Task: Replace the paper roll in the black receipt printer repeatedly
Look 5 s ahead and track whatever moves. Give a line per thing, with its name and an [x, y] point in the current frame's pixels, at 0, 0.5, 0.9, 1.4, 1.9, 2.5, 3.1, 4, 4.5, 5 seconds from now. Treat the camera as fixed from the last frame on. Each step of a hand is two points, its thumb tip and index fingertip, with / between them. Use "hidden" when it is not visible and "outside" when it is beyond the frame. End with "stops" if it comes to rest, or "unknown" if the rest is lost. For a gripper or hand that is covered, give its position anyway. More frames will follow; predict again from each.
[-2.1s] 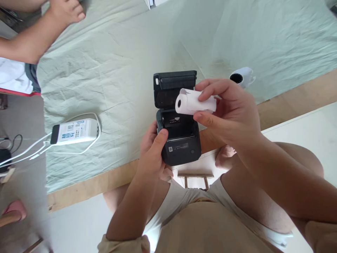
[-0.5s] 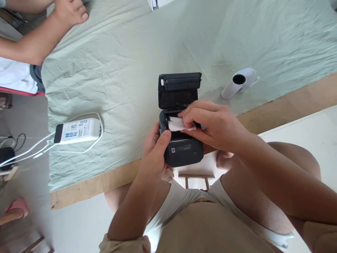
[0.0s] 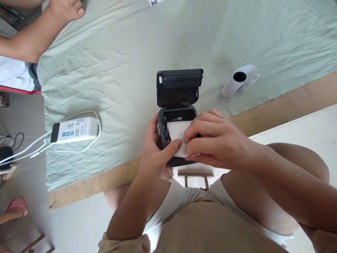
black receipt printer: [179, 126] [180, 127] [182, 129] [183, 133] [182, 133] [180, 131] [179, 132] [182, 124] stops
white paper roll with narrow core: [180, 132] [183, 134] [185, 134] [189, 153] [190, 152] [187, 148] [186, 149] [183, 130] [234, 79] [226, 105]
left hand: [184, 135]/[168, 117] [186, 137]/[165, 113] [187, 141]/[168, 114] [178, 126]/[174, 116] [159, 119]/[170, 109] [162, 117]/[169, 112] [149, 114]/[168, 124] [167, 117]/[178, 118] [163, 118]/[177, 122] [162, 117]/[174, 123]
right hand: [184, 152]/[195, 154] [182, 151]/[193, 131] [199, 119]/[206, 89] [190, 132]/[185, 109] [190, 130]/[186, 108] [204, 117]/[199, 124] [206, 134]/[214, 135] [199, 108]/[208, 117] [218, 93]/[206, 81] [200, 110]/[214, 101]

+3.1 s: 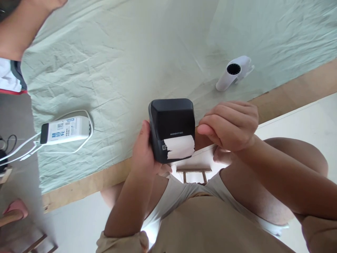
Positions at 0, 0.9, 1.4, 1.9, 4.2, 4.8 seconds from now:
black receipt printer: [172, 129] [175, 120] [172, 119] [173, 120] stops
white paper roll with narrow core: [179, 146] [175, 126] [223, 70] [219, 99] [203, 101] [203, 101]
white paper roll with wide black core: [230, 75] [230, 75] [230, 75] [230, 75] [170, 130] [174, 143]
left hand: [140, 111]/[161, 121] [158, 114]/[171, 114] [153, 115]/[169, 119] [153, 115]/[167, 120] [164, 124]/[165, 125] unknown
right hand: [198, 131]/[208, 131] [191, 104]/[200, 112] [209, 87]/[197, 74] [193, 106]/[207, 96] [172, 149]/[176, 155] [196, 103]/[188, 76]

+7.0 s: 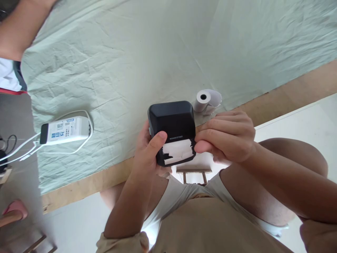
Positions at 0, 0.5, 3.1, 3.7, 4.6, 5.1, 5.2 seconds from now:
black receipt printer: [172, 131] [172, 131] [173, 122] [173, 121] [173, 124] stops
white paper roll with narrow core: [203, 100] [203, 100] [202, 101] [215, 90] [175, 119] [176, 121] [176, 123]
white paper roll with wide black core: [177, 150] [178, 150] [236, 72] stops
left hand: [170, 125]/[166, 120] [149, 115]/[162, 125] [154, 110]/[170, 119] [162, 118]/[167, 119] [165, 121]/[166, 123] stops
right hand: [194, 150]/[202, 143] [188, 149]/[201, 143] [193, 109]/[194, 89] [210, 103]/[209, 74] [182, 118]/[174, 119] [185, 121]/[180, 125] [185, 121]/[180, 125]

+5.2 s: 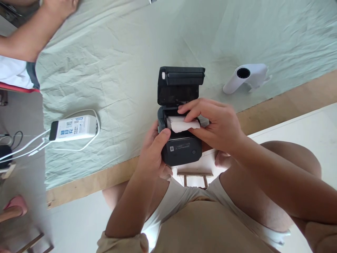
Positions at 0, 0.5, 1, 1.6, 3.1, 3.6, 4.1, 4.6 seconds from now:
white paper roll with narrow core: [182, 124] [179, 132] [182, 138] [185, 147] [184, 130] [230, 99] [211, 100] [212, 101]
left hand: [173, 121]/[173, 120] [180, 131]/[170, 121] unknown
right hand: [190, 123]/[186, 126] [184, 154]/[192, 155] [206, 113]/[200, 95] [186, 126]/[182, 105] [191, 126]/[178, 113] [203, 101]/[217, 102] [204, 112]/[205, 90] [228, 86]/[237, 67]

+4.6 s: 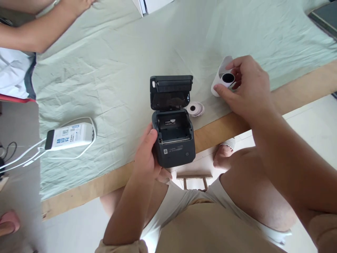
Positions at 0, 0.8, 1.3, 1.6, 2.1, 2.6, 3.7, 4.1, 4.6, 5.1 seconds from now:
black receipt printer: [173, 128] [175, 127] [174, 128] [174, 128] [174, 128] [175, 127] [173, 129] [175, 129] [174, 135] [173, 134]
white paper roll with wide black core: [224, 81] [227, 81] [226, 84] [228, 84] [239, 71] [194, 120] [172, 134] [176, 135] [180, 152] [179, 149]
left hand: [158, 122]/[165, 121] [159, 121]/[168, 124] [158, 121]/[165, 123] [158, 121]/[167, 123] [158, 121]/[166, 125] [164, 124]/[168, 119] [172, 135]/[167, 125] [179, 140]/[163, 119] [177, 141]/[160, 119] [170, 127]/[167, 121]
right hand: [217, 90]/[224, 72] [226, 93]/[226, 68] [221, 94]/[220, 75] [221, 94]/[222, 72] [227, 87]/[232, 61] [199, 120]/[183, 107] [172, 164]/[179, 160] [196, 110]/[193, 97] [196, 122]/[212, 132] [183, 131]/[204, 134]

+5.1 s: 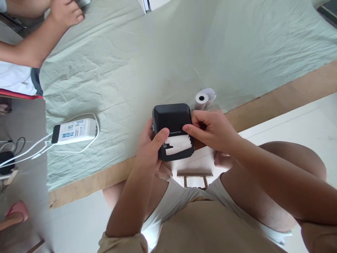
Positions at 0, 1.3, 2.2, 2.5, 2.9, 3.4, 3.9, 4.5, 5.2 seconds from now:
black receipt printer: [173, 130] [173, 127] [174, 123] stops
white paper roll with narrow core: [202, 100] [202, 100] [202, 100] [202, 100] [202, 100] [201, 101] [205, 98] [175, 123] [177, 131]
white paper roll with wide black core: [178, 144] [175, 128] [231, 71] [267, 61] [231, 77] stops
left hand: [170, 122]/[167, 117] [153, 116]/[165, 121] [145, 115]/[167, 113] [145, 113]/[166, 114] [145, 111]/[165, 117] [143, 110]/[165, 115] [159, 117]/[166, 121] [163, 121]/[168, 119] [179, 136]/[158, 109]
right hand: [182, 127]/[203, 130] [181, 123]/[173, 118] [213, 80]/[200, 53] [242, 64]/[239, 67] [219, 87]/[228, 66] [196, 108]/[190, 89] [205, 102]/[199, 86] [183, 120]/[180, 130] [190, 116]/[186, 102]

